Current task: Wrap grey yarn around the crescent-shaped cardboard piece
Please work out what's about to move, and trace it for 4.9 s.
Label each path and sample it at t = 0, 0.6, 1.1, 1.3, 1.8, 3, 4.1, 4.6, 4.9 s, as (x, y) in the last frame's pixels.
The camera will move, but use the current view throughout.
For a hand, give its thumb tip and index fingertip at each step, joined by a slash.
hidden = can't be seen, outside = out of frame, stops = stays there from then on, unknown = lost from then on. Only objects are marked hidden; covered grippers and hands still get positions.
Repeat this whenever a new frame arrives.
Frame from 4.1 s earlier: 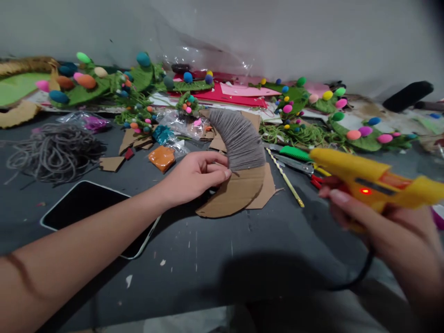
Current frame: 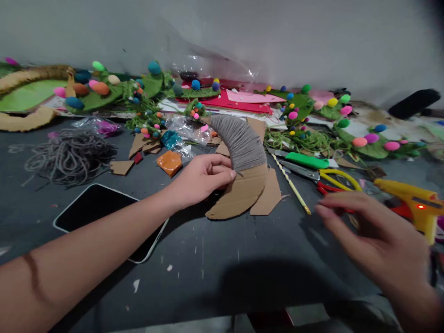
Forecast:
right hand: (322, 215)/(324, 210) (247, 183)/(250, 180) (246, 179)/(247, 179) (245, 179)/(247, 179) (243, 178)/(253, 185) (249, 173)/(259, 183) (268, 160)/(281, 182) (240, 172)/(257, 153) (240, 172)/(256, 156)

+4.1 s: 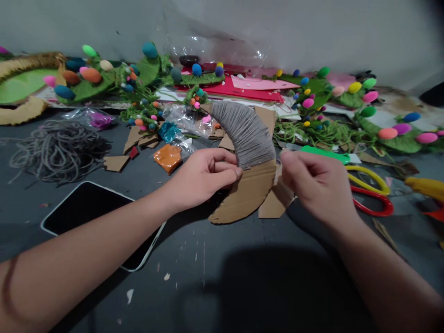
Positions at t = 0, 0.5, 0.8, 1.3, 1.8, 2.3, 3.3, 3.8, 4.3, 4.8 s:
crescent cardboard partly wrapped in grey yarn: (255, 164) (257, 163) (256, 163) (257, 163) (258, 163) (257, 164) (259, 165) (266, 162) (258, 150) (255, 166)
left hand: (244, 173)/(236, 174) (245, 172)/(239, 175) (246, 173)/(238, 176) (246, 174)/(239, 176) (247, 174)/(238, 176) (248, 173)/(238, 173) (246, 172)/(238, 171) (249, 172)/(242, 170) (236, 157)/(241, 144) (163, 150)/(165, 137)
right hand: (281, 156)/(296, 182) (247, 170)/(266, 147) (247, 170)/(266, 150) (246, 170)/(266, 150) (247, 170)/(266, 150) (267, 158)/(273, 140) unknown

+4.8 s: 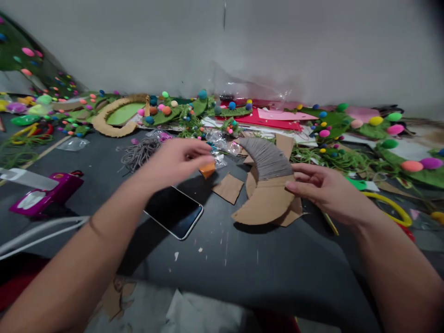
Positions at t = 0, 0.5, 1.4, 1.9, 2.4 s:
crescent cardboard partly wrapped in grey yarn: (273, 179) (273, 188) (278, 191) stops
tangled bundle of grey yarn: (139, 154) (149, 137) (217, 155) (182, 147) (188, 162)
left hand: (212, 161)/(212, 153) (148, 137)/(146, 127) (169, 141)/(181, 132) unknown
right hand: (284, 185)/(279, 166) (274, 183)/(277, 171) (292, 159)/(289, 162) (297, 155)/(298, 152) (289, 161)/(292, 150)

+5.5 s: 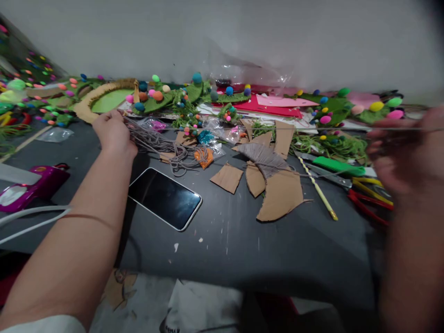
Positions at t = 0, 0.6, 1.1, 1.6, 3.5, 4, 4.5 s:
tangled bundle of grey yarn: (156, 145) (154, 144) (171, 151) (162, 149) (136, 140) stops
single strand of grey yarn: (340, 129) (330, 142) (340, 155) hidden (330, 260) (336, 234) (320, 209)
left hand: (117, 116)/(122, 112) (121, 113)/(120, 111) (162, 143)/(162, 133) (143, 137)/(142, 127) (223, 112)/(231, 126) (222, 149)/(221, 141) (254, 170)/(245, 174)
right hand: (438, 109)/(362, 122) (330, 148)/(327, 147) (394, 111)/(382, 129) (322, 158)/(329, 152) unknown

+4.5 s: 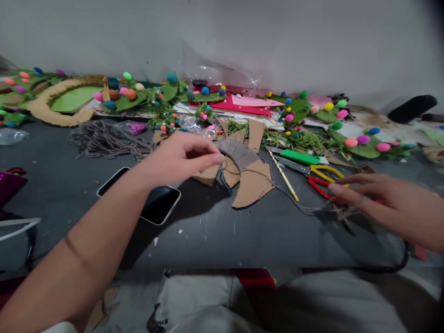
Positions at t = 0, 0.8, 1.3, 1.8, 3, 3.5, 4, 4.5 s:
crescent cardboard partly wrapped in grey yarn: (253, 166) (253, 166) (253, 166) (253, 166) (253, 166) (251, 165) (243, 162) (252, 165)
single strand of grey yarn: (281, 191) (248, 223) (266, 211) (266, 212) (265, 216) stops
left hand: (223, 161)/(217, 166) (265, 204)/(264, 206) (245, 185)/(235, 193) (252, 193)/(246, 195) (261, 268)/(288, 193) (260, 193)/(234, 178) (232, 183)/(222, 177) (240, 188)/(241, 172)
right hand: (339, 192)/(345, 191) (255, 212)/(247, 189) unknown

